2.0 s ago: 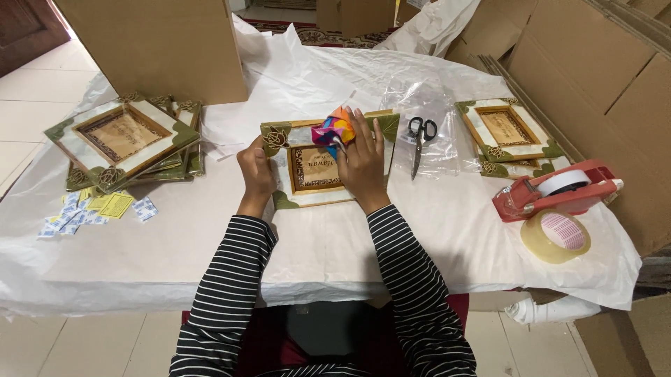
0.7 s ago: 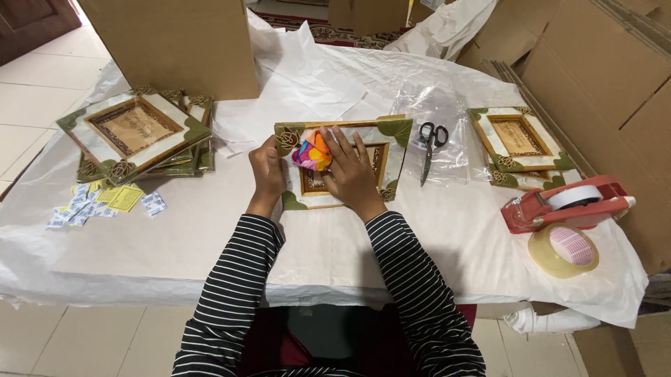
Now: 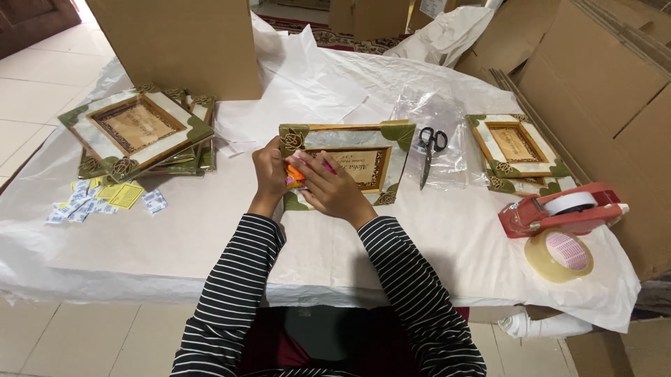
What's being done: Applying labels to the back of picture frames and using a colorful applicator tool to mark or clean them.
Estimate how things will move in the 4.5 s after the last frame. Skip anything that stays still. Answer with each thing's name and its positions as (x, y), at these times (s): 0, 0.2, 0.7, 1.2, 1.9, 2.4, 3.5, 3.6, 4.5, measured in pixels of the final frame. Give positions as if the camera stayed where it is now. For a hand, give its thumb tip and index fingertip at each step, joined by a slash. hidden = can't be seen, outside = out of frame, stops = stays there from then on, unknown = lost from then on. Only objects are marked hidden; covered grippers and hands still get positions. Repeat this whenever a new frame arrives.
multicolored cloth: (301, 173) (303, 171) (326, 149) (295, 181) (307, 193) (306, 190) (342, 173) (324, 184) (365, 171)
left hand: (275, 151)/(292, 157) (273, 150)/(289, 157) (275, 146)/(291, 158) (278, 151)/(289, 159) (307, 148)/(293, 151) (291, 141)/(287, 158) (289, 138)/(287, 159) stops
right hand: (297, 188)/(299, 176) (309, 183)/(309, 166) (322, 165)/(333, 136) (300, 189)/(299, 182) (308, 193)/(309, 194) (313, 194)/(307, 192) (346, 181)/(347, 180) (332, 186)/(329, 185) (373, 179)/(375, 170)

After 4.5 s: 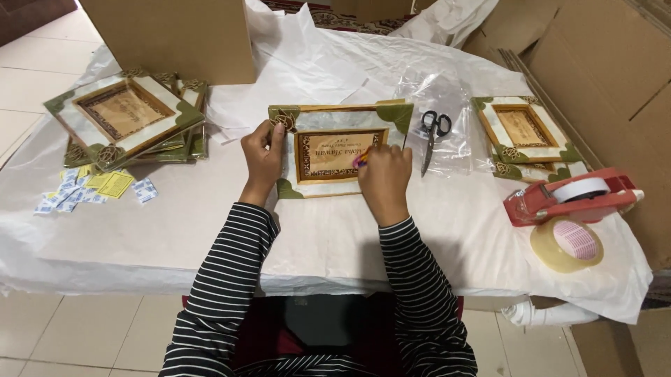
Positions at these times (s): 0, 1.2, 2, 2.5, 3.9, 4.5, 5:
multicolored cloth: (362, 159) (303, 179) (336, 168) (364, 139) (401, 141) (397, 130) (398, 128)
right hand: (370, 168)/(372, 158) (313, 184)/(307, 182) (344, 181)/(346, 170) (364, 145)/(371, 135) (410, 127)/(399, 146) (372, 144)/(409, 110) (385, 137)/(409, 111)

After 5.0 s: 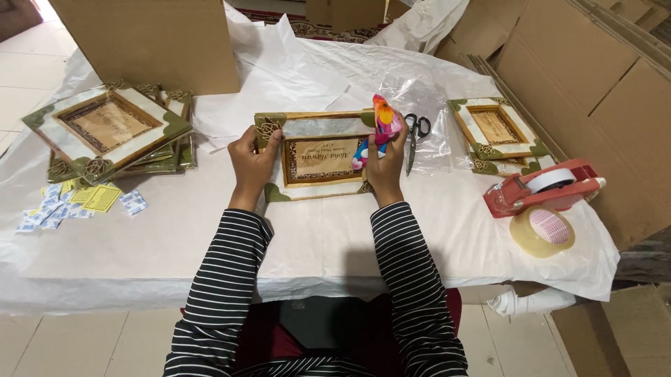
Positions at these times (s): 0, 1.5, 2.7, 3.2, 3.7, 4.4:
multicolored cloth: (383, 128) (381, 121) (383, 130) (380, 136) (381, 137) (308, 104)
right hand: (371, 137)/(392, 112) (373, 132)/(377, 112) (382, 133)/(383, 117) (381, 129)/(380, 122) (383, 129)/(382, 121) (302, 106)/(302, 107)

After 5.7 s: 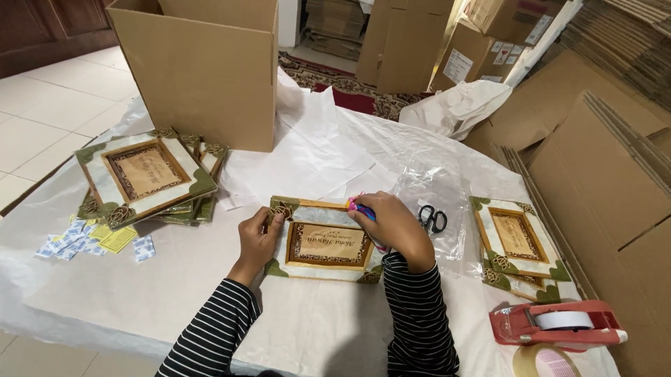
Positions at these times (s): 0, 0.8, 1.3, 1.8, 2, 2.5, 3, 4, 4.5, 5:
green and white picture frame: (329, 242) (329, 240) (329, 238) (328, 238) (327, 238) (327, 239) (328, 239) (338, 221) (340, 205) (338, 188)
multicolored cloth: (359, 208) (336, 203) (325, 193) (320, 194) (317, 191) (317, 193) (319, 195) (334, 186) (367, 178) (370, 191)
left hand: (280, 213)/(275, 227) (280, 213)/(278, 221) (281, 208)/(281, 214) (281, 210)/(281, 214) (281, 210)/(280, 214) (281, 210)/(281, 215) (280, 209)/(281, 214) (279, 209)/(272, 199) (286, 208)/(271, 194) (312, 141)/(307, 131)
right hand: (351, 215)/(349, 209) (322, 209)/(323, 203) (312, 201)/(323, 196) (306, 200)/(318, 198) (306, 199)/(315, 196) (308, 202)/(315, 197) (308, 201)/(316, 198) (320, 193)/(335, 193) (362, 174)/(365, 185) (398, 164)/(381, 181)

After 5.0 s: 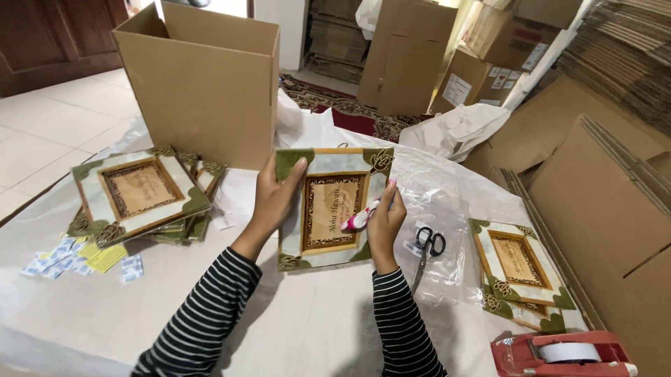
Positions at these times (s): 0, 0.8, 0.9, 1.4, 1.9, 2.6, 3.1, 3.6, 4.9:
multicolored cloth: (367, 213) (404, 180) (400, 181) (347, 179) (335, 180) (351, 178) (369, 174) (342, 185) (349, 179)
left hand: (306, 161)/(303, 151) (313, 157)/(307, 167) (315, 159)/(307, 167) (315, 156)/(310, 168) (311, 156)/(310, 172) (297, 155)/(305, 175) (310, 158)/(303, 178) (324, 174)/(317, 181) (325, 172)/(316, 186)
right hand: (395, 185)/(378, 203) (415, 185)/(408, 175) (405, 188)/(407, 171) (339, 195)/(338, 186) (306, 214)/(321, 182) (304, 218)/(332, 182) (316, 205)/(354, 173) (300, 231)/(320, 197) (313, 226)/(334, 191)

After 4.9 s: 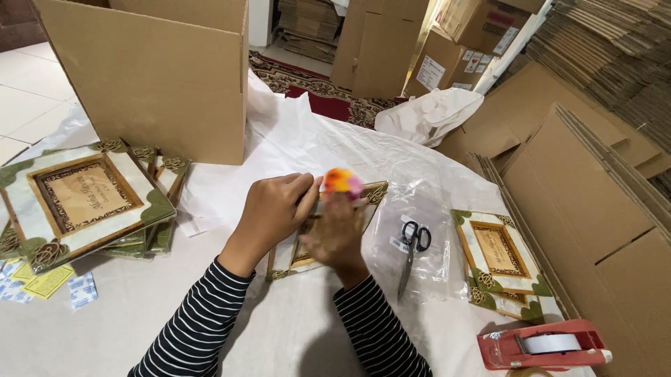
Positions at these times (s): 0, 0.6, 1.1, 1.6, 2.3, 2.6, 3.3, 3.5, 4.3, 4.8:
multicolored cloth: (340, 184) (337, 191) (352, 181) (363, 172) (338, 177) (332, 201) (329, 200) (364, 184) (359, 198) (379, 194)
right hand: (300, 237)/(324, 199) (290, 247)/(316, 204) (311, 239)/(333, 196) (325, 229)/(345, 185) (330, 206)/(326, 184) (307, 228)/(318, 204) (305, 234)/(312, 206) (331, 219)/(348, 189) (352, 214)/(353, 204) (395, 203)/(388, 209)

